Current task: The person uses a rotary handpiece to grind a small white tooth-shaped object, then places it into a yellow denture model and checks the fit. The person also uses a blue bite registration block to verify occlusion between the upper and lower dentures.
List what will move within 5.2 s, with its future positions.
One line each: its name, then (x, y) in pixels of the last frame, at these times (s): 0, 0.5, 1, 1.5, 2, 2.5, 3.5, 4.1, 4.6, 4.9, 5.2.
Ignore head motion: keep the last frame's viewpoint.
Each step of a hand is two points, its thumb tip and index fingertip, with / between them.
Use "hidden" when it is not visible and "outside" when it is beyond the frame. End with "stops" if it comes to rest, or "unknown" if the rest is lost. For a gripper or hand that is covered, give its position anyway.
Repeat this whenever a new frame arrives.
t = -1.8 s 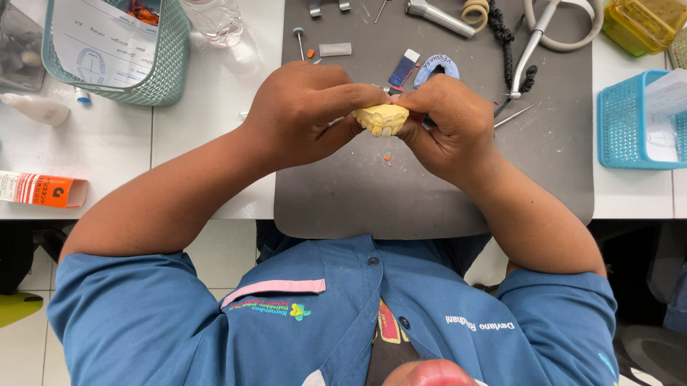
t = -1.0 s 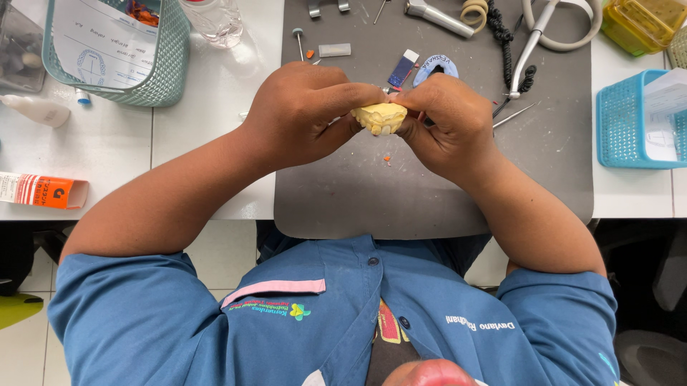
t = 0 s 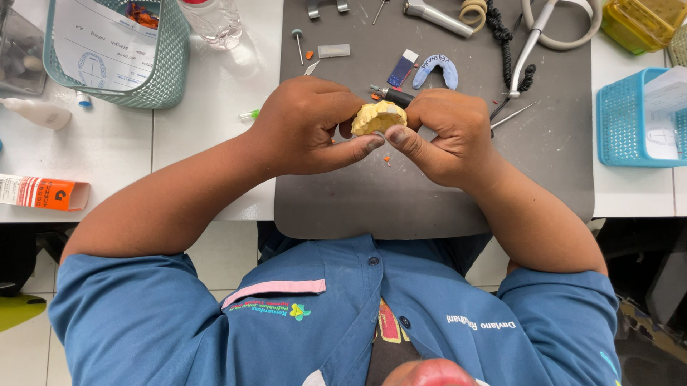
yellow denture model: (379, 117) (379, 121) (380, 121) (376, 110) (373, 124) (355, 125) stops
black rotary handpiece: (394, 95) (394, 95) (394, 95) (394, 95) (394, 95) (461, 134) (570, 38) (634, 44) (618, 46) (612, 21) (445, 47)
left hand: (376, 144)/(361, 124) (367, 124)/(382, 100) (362, 124)/(380, 100) (363, 121)/(376, 94) (368, 124)/(358, 112) (354, 97)/(352, 88) (323, 51)/(327, 38) (329, 50)/(334, 41) (334, 54)/(338, 45) (319, 29)/(321, 19) (329, 46)/(326, 28)
right hand: (388, 133)/(405, 133) (382, 126)/(395, 106) (382, 126)/(393, 104) (383, 115)/(394, 97) (417, 87)/(429, 66) (417, 92)/(427, 78) outside/(516, 5) outside outside outside (425, 44)/(448, 29)

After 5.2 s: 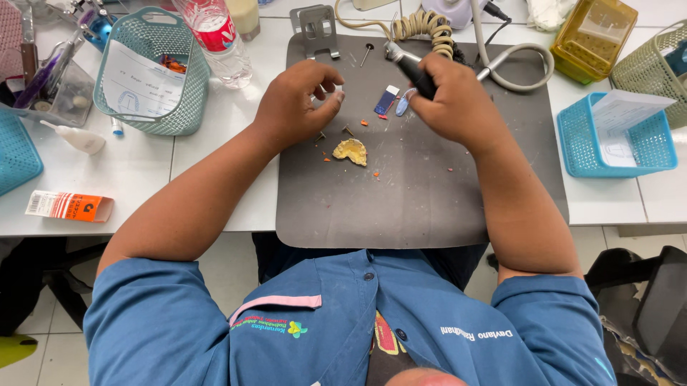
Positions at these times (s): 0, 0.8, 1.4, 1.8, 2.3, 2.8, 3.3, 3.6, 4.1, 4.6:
black rotary handpiece: (420, 78) (410, 134) stops
glass of milky drink: (244, 17) (244, 17) outside outside (330, 10) (419, 179) (420, 249) (420, 250) (423, 249) (424, 257)
left hand: (339, 94)/(336, 83) (356, 161)/(346, 151) (352, 163)/(340, 149) (348, 160)/(344, 147) (351, 152)/(339, 144) (349, 152)/(342, 144) (352, 156)/(347, 146) stops
right hand: (410, 92)/(426, 81) (284, 17)/outside (224, 30)/outside (235, 28)/outside (335, 46)/(355, 5) (418, 219)/(401, 125) (403, 292)/(402, 193) (409, 272)/(405, 209) (415, 270)/(409, 230) (427, 270)/(407, 246)

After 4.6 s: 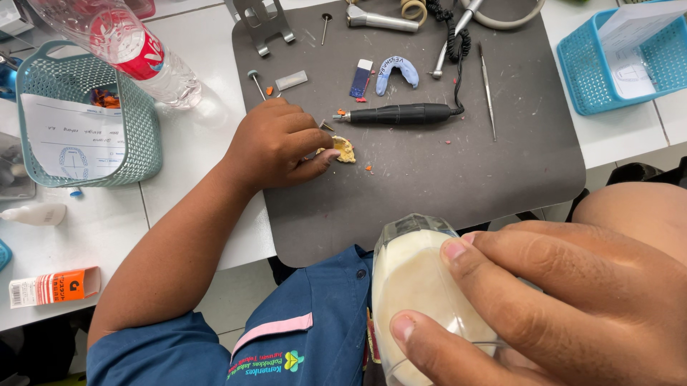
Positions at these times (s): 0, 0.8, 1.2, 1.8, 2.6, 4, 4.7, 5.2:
glass of milky drink: (432, 302) (398, 286) (221, 44) (261, 197) (352, 310) (300, 219) outside outside
left hand: (334, 154)/(324, 146) (330, 155)/(320, 149) (325, 159)/(311, 157) (325, 160)/(323, 143) (333, 160)/(321, 156) (329, 161)/(317, 146) stops
right hand: (438, 326)/(408, 321) (395, 312)/(349, 215) (261, 99)/outside (305, 222)/(222, 131) (352, 351)/(324, 319) (327, 249)/(254, 165) (156, 19)/outside (152, 21)/outside

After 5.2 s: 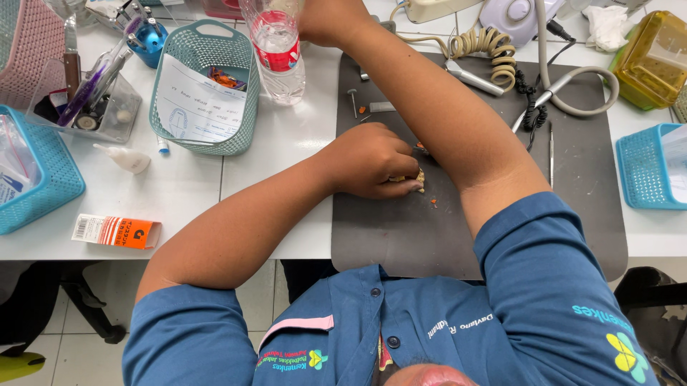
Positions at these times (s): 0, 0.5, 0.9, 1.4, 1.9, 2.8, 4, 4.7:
yellow denture model: (416, 179) (416, 179) (416, 179) (414, 189) (430, 184) (432, 162) (431, 160) (425, 150)
glass of milky drink: (290, 15) (308, 40) stops
left hand: (417, 188)/(407, 179) (405, 146)/(402, 143) (392, 151)/(396, 144) (402, 191)/(397, 175) (417, 181)/(408, 174) (420, 150)/(408, 159) (430, 175)/(436, 152) (426, 160)/(422, 142)
right hand: (280, 33)/(301, 13) (358, 59)/(372, 11) (472, 162)/(466, 133) (459, 182)/(464, 156) (454, 177)/(460, 154) (447, 148)/(445, 160) (442, 167)/(450, 148) (443, 147)/(436, 144)

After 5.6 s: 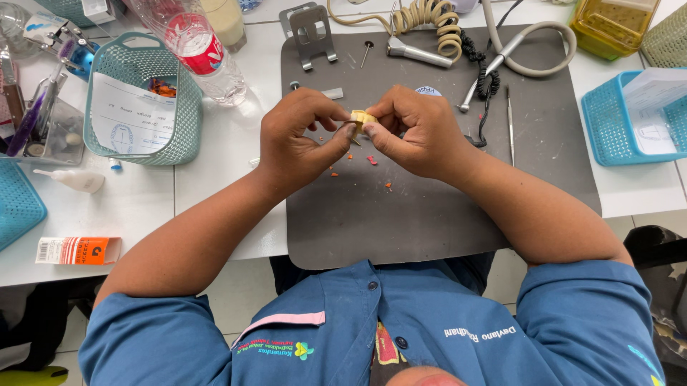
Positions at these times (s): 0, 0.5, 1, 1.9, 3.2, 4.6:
left hand: (352, 130)/(341, 122) (353, 128)/(342, 121) (352, 129)/(343, 121) (351, 129)/(344, 125) (361, 161)/(362, 113) (348, 132)/(348, 125)

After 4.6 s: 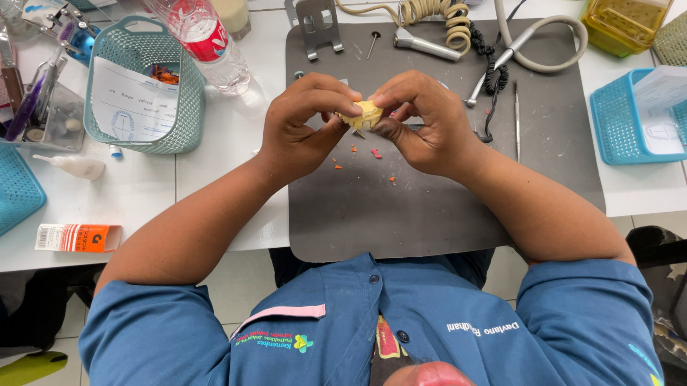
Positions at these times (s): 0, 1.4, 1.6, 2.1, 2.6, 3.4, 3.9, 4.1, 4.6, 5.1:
yellow denture model: (362, 115) (345, 100) (347, 105) (361, 123) (367, 138) (369, 146) stops
black rotary handpiece: hidden (404, 132) (403, 121) (418, 101) (406, 125) (402, 137) stops
left hand: (353, 120)/(354, 113) (356, 115)/(356, 78) (359, 123)/(357, 80) (365, 135)/(372, 89) (357, 130)/(375, 91) (364, 143)/(381, 101) stops
right hand: (373, 126)/(381, 102) (412, 153)/(412, 123) (411, 131)/(412, 118) (392, 122)/(413, 107) (373, 155)/(410, 127) (374, 164)/(405, 139) stops

